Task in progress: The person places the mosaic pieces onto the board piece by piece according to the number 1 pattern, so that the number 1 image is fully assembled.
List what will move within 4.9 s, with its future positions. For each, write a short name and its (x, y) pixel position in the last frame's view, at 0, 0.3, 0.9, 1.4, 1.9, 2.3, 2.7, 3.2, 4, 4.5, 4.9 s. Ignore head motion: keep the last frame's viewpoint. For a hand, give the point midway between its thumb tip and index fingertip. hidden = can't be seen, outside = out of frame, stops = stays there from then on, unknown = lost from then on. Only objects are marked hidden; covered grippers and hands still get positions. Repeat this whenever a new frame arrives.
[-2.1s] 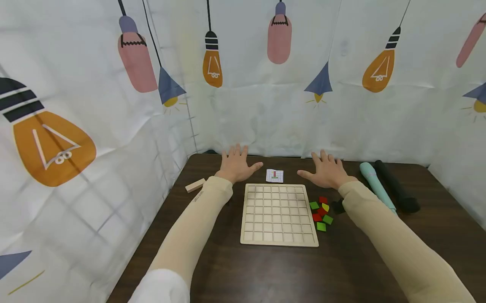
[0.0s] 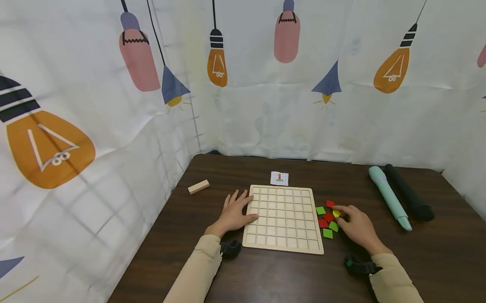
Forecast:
yellow triangular mosaic tile: (336, 214) (338, 215) (340, 214) (325, 205) (294, 202) (281, 200) (274, 198) stops
right hand: (330, 215) (333, 216) (337, 219) (322, 207) (289, 206) (275, 202) (269, 199) (266, 200) (265, 199) (272, 200) (288, 199)

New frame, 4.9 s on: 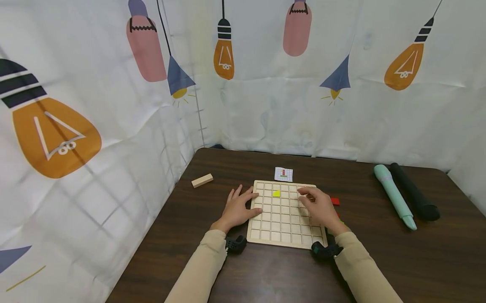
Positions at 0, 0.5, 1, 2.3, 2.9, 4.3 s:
red square mosaic tile: (336, 201) (336, 201) (336, 201) (334, 200) (322, 196) (289, 195)
right hand: (293, 196) (313, 192) (336, 194) (329, 203) (316, 198) (281, 197)

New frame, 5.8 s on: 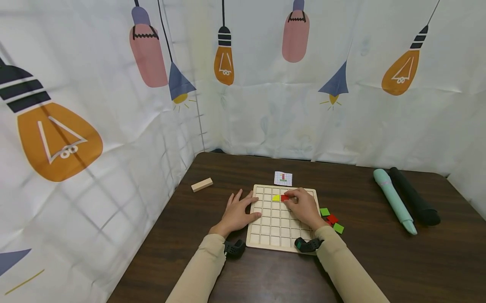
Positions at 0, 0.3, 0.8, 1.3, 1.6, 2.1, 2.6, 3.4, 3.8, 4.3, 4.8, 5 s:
red square mosaic tile: (333, 219) (333, 219) (333, 219) (333, 219) (333, 219) (333, 219) (331, 218) (335, 215) (335, 214) (320, 209) (299, 210) (293, 208)
right hand: (277, 200) (277, 200) (279, 200) (296, 205) (314, 205) (330, 212) (327, 220) (329, 219) (329, 217) (315, 212) (292, 214) (286, 211)

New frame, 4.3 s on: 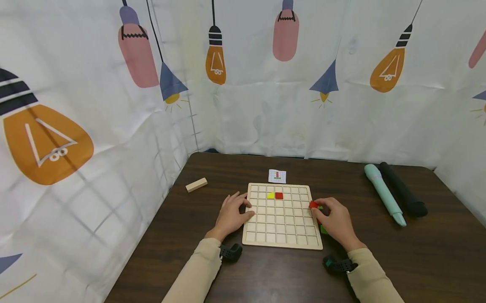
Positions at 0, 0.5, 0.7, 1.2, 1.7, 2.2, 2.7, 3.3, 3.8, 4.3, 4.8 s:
red square mosaic tile: (313, 205) (293, 207) (287, 205) (281, 203) stops
right hand: (309, 208) (286, 211) (280, 208) (275, 205) (274, 204) (272, 203) (272, 205) (274, 203) (282, 202) (308, 206) (322, 214)

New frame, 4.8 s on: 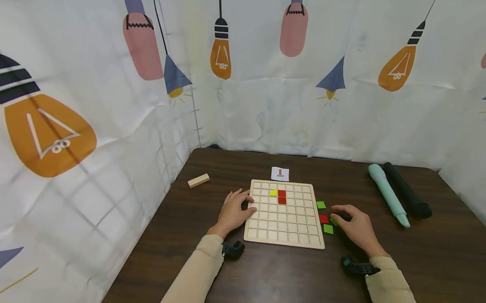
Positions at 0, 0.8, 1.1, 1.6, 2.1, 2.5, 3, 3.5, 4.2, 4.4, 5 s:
red square mosaic tile: (323, 219) (323, 216) (324, 214) (325, 213) (329, 209) (329, 208) (316, 208) (301, 209) (288, 210) (287, 209) (283, 208)
right hand: (326, 213) (321, 217) (321, 217) (321, 216) (326, 211) (326, 211) (313, 211) (296, 212) (282, 213) (281, 212) (277, 210)

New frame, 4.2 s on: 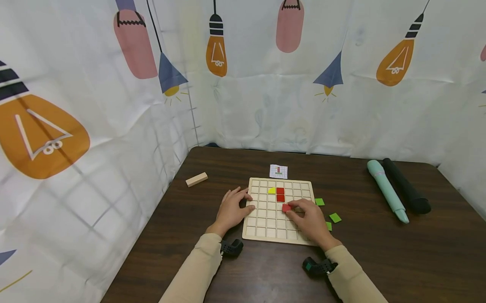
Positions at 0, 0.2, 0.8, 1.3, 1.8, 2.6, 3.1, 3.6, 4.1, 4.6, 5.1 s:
right hand: (281, 211) (280, 210) (276, 208) (276, 207) (276, 207) (289, 202) (312, 199) (317, 201) (318, 202) (318, 200) (311, 199)

